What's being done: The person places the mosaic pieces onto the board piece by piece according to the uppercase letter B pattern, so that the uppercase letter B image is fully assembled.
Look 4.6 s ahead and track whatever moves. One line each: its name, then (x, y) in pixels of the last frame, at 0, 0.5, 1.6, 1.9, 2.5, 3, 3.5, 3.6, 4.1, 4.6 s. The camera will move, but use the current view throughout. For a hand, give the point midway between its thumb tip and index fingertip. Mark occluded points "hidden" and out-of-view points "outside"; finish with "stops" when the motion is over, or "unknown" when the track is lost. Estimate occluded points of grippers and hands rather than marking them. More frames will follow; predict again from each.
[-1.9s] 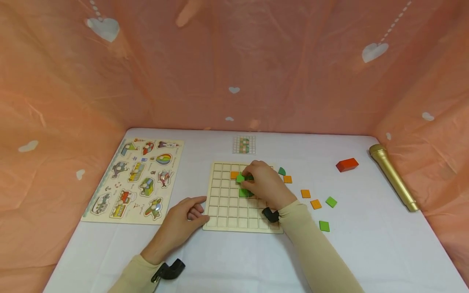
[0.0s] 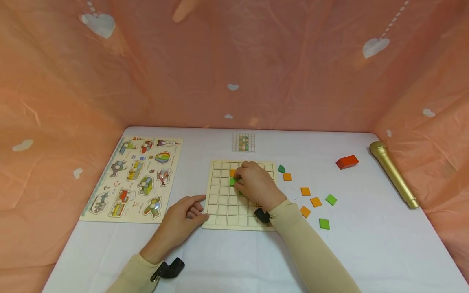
orange square tile: (287, 177) (287, 177) (287, 177) (287, 177) (288, 177) (277, 178) (244, 185) (238, 186) (232, 190) (232, 190)
right hand: (233, 182) (235, 181) (284, 178) (285, 179) (286, 179) (274, 180) (242, 186) (236, 189) (232, 191) (232, 192)

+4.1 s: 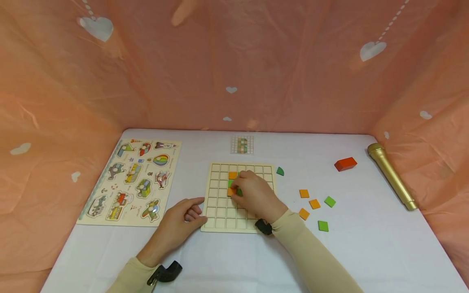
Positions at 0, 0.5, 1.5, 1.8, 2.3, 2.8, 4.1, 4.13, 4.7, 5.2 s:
light green square tile: (330, 202) (330, 202) (330, 202) (330, 202) (330, 202) hidden (313, 192) (310, 191) (248, 191) (233, 201)
right hand: (230, 194) (230, 194) (231, 195) (231, 195) (242, 191) (305, 195) (310, 196) (307, 195) (247, 193) (231, 202)

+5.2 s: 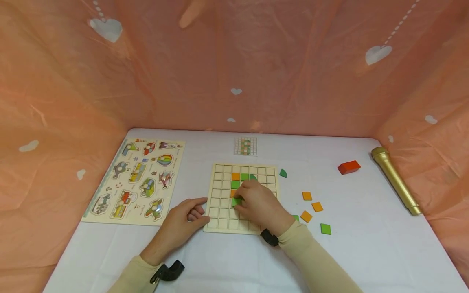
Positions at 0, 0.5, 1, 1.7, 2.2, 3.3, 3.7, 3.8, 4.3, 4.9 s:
orange square tile: (307, 196) (307, 196) (307, 196) (307, 196) (307, 196) (304, 195) (284, 191) (274, 192) (249, 198) (244, 202)
right hand: (233, 203) (232, 204) (233, 203) (233, 203) (261, 196) (304, 197) (283, 195) (275, 194) (250, 200) (245, 204)

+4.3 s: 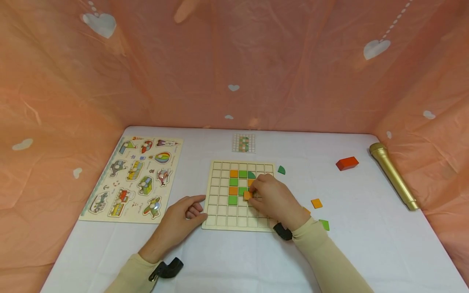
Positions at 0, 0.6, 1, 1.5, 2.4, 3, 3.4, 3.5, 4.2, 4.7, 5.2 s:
dark green quarter-circle tile: (281, 170) (281, 170) (281, 170) (281, 170) (281, 170) (281, 170) (282, 169) (283, 170) (255, 192) (252, 200) (251, 201)
right hand: (248, 197) (243, 201) (243, 202) (242, 202) (258, 186) (280, 171) (280, 171) (281, 172) (255, 194) (251, 202) (250, 204)

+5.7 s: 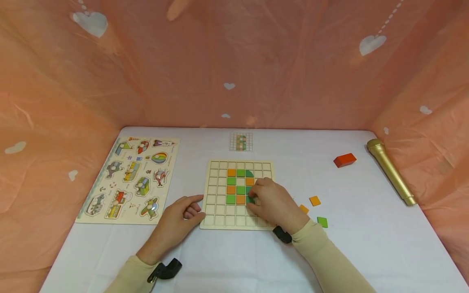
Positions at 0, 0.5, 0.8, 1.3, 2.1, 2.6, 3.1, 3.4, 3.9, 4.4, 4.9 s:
orange square tile: (315, 201) (315, 201) (315, 201) (315, 201) (308, 199) (264, 198) (235, 208) (232, 209) stops
right hand: (247, 203) (248, 201) (257, 199) (303, 200) (304, 202) (263, 200) (234, 209) (231, 210) (229, 212) (230, 211) (243, 206)

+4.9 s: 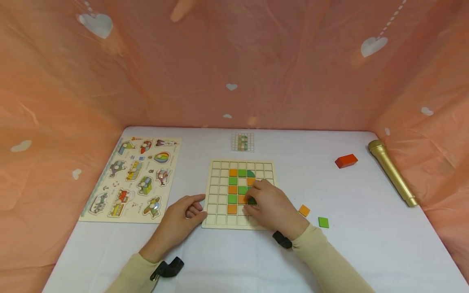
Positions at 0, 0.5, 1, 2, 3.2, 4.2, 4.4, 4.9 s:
light green square tile: (292, 214) (292, 214) (292, 213) (251, 204) (231, 219) stops
right hand: (244, 206) (282, 212) (293, 215) (253, 208) (234, 220) (233, 221) (236, 218) (274, 213)

